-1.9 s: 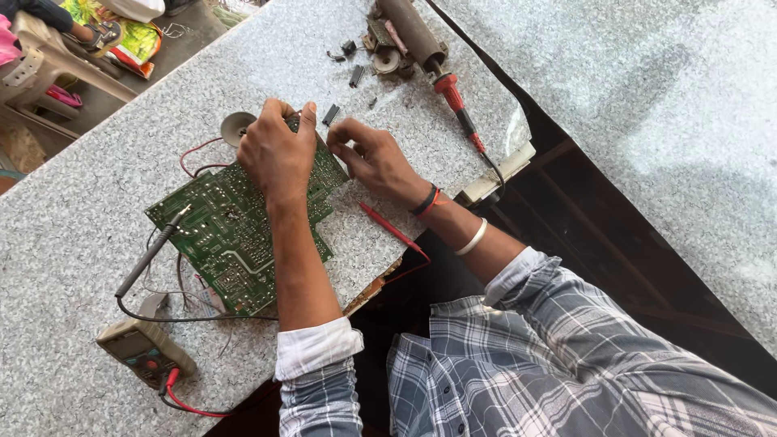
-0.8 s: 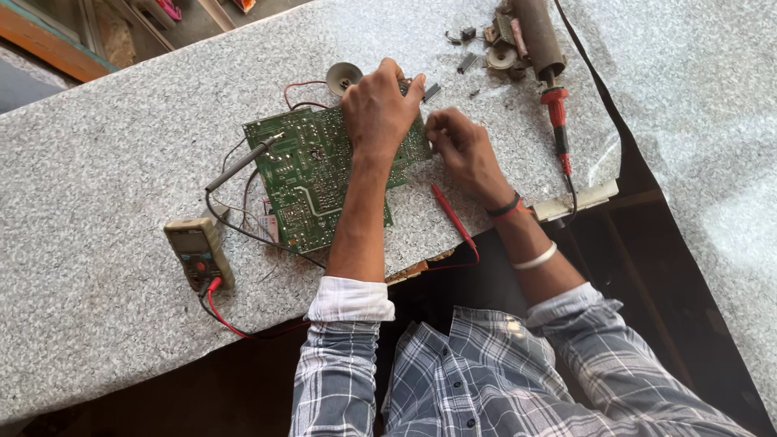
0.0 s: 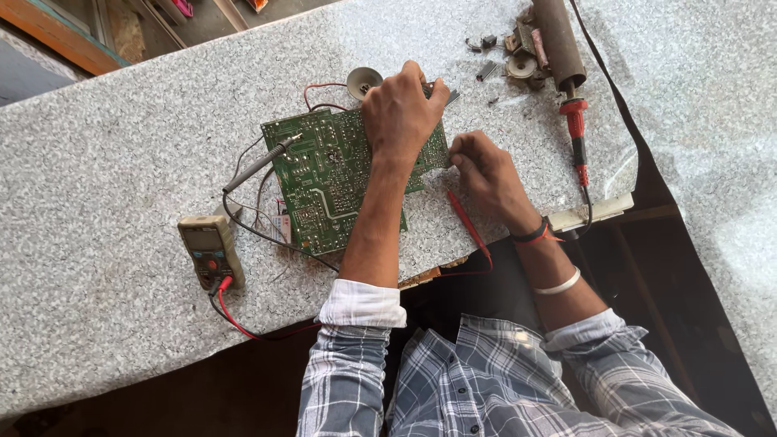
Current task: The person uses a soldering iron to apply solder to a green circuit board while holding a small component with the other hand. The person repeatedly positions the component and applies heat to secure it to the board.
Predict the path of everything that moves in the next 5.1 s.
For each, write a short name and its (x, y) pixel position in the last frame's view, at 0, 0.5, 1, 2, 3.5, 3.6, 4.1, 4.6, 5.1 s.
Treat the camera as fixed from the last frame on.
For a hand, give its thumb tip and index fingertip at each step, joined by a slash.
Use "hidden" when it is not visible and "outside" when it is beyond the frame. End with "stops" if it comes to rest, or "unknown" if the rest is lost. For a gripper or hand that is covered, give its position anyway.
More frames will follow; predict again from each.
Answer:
small thin metal piece: (450, 160) (437, 99) (447, 164) (443, 166) (453, 161) (451, 162) (434, 94) (449, 157) (430, 89)
left hand: (438, 82)/(419, 89) (436, 66)/(416, 88) (429, 70)/(414, 90) unknown
right hand: (456, 160)/(454, 154) (441, 101)/(441, 97) (453, 151)/(451, 148) (449, 170)/(446, 166) (458, 162)/(457, 154) (456, 162)/(453, 156) (438, 94)/(436, 91) (456, 158)/(449, 155) (436, 89)/(430, 85)

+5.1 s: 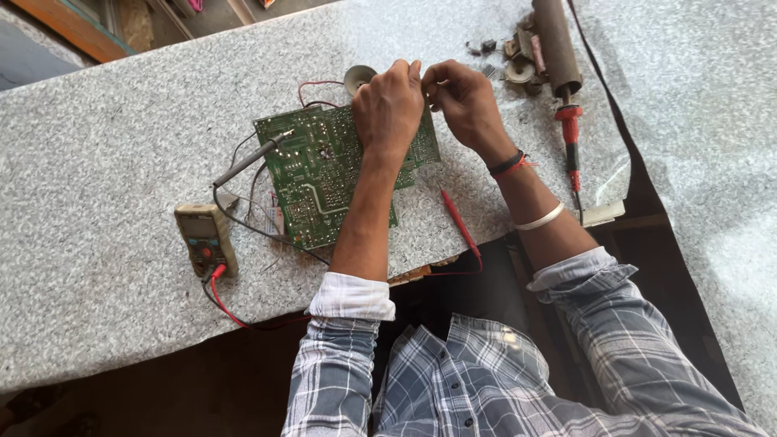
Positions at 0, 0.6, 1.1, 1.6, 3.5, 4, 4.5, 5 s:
small thin metal piece: (426, 89) (435, 130) (436, 134) (425, 96) hidden hidden hidden hidden
left hand: (418, 60)/(407, 84) (415, 61)/(406, 83) (414, 64)/(405, 88) (416, 64)/(406, 86) (416, 91)/(409, 105) (420, 67)/(408, 83) stops
right hand: (431, 90)/(426, 86) (442, 129)/(432, 125) (437, 132)/(433, 133) (431, 101)/(425, 99) (450, 144)/(429, 139) stops

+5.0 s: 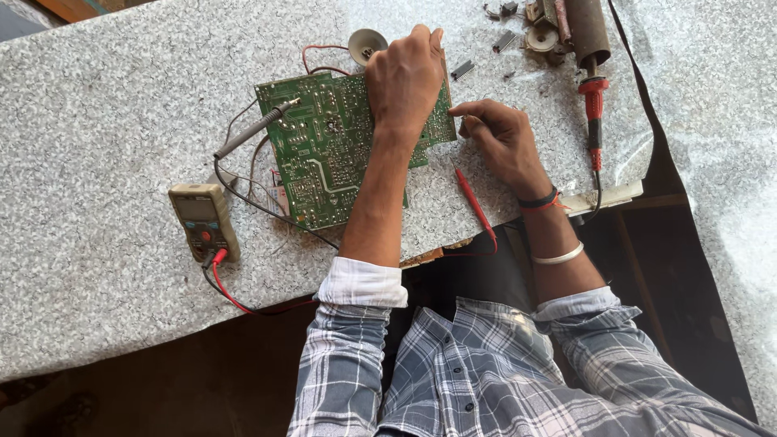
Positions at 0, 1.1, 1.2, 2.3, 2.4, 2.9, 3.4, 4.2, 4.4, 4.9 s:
right hand: (467, 119)/(453, 113) (472, 119)/(455, 113) (471, 119)/(454, 113) (472, 121)/(455, 113) (472, 122)/(456, 113) (474, 122)/(458, 113) (475, 123)/(458, 113) (473, 125)/(489, 66) (469, 126)/(477, 75) (471, 127)/(468, 90)

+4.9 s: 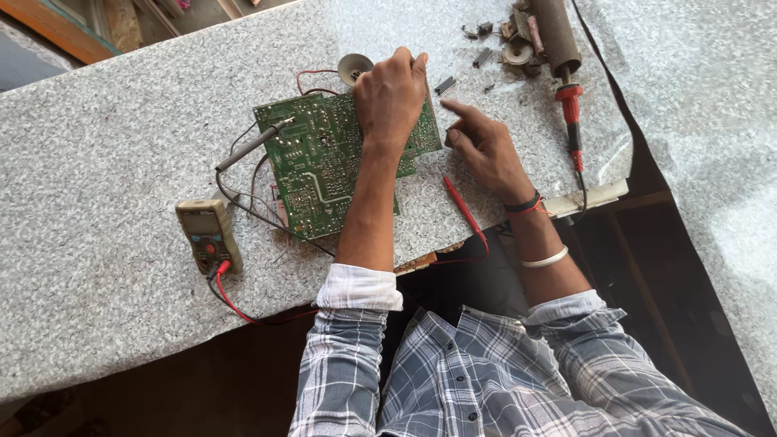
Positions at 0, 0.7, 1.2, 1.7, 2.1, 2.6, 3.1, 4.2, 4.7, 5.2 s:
right hand: (450, 134)/(445, 101) (452, 133)/(439, 119) (453, 132)/(443, 117) (444, 89)/(436, 75) (436, 89)/(436, 80) (432, 92)/(432, 85) (431, 94)/(432, 91) stops

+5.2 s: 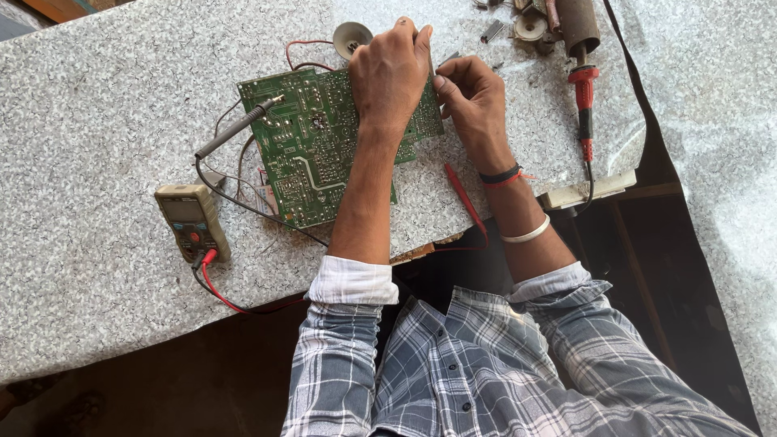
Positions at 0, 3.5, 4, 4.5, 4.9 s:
small thin metal piece: (436, 75) (445, 126) (442, 128) (447, 137) (440, 122)
right hand: (435, 79)/(438, 74) (448, 125)/(447, 120) (448, 127)/(444, 124) (454, 136)/(451, 132) (448, 123)/(440, 120)

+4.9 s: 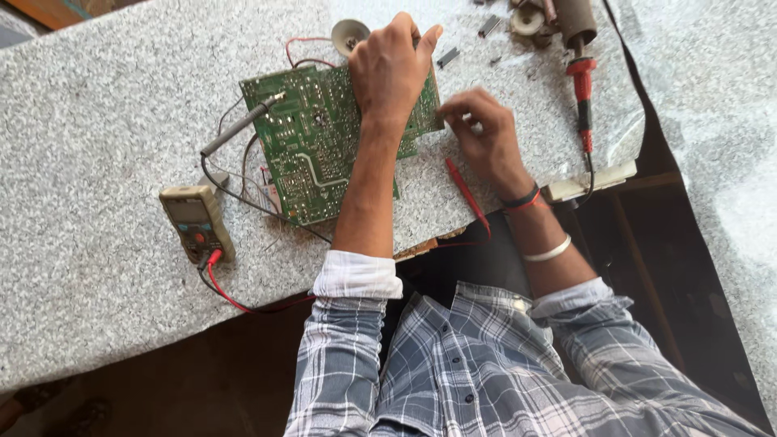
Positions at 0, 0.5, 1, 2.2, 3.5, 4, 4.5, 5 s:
small thin metal piece: (441, 115) (444, 119) (441, 125) (447, 117) (466, 119) (472, 111) (462, 121) (456, 114)
right hand: (449, 117)/(441, 113) (451, 117)/(443, 114) (451, 124)/(442, 119) (452, 122)/(447, 117) (473, 123)/(470, 114) (475, 117)/(472, 109) (466, 127)/(468, 119) (460, 120)/(460, 111)

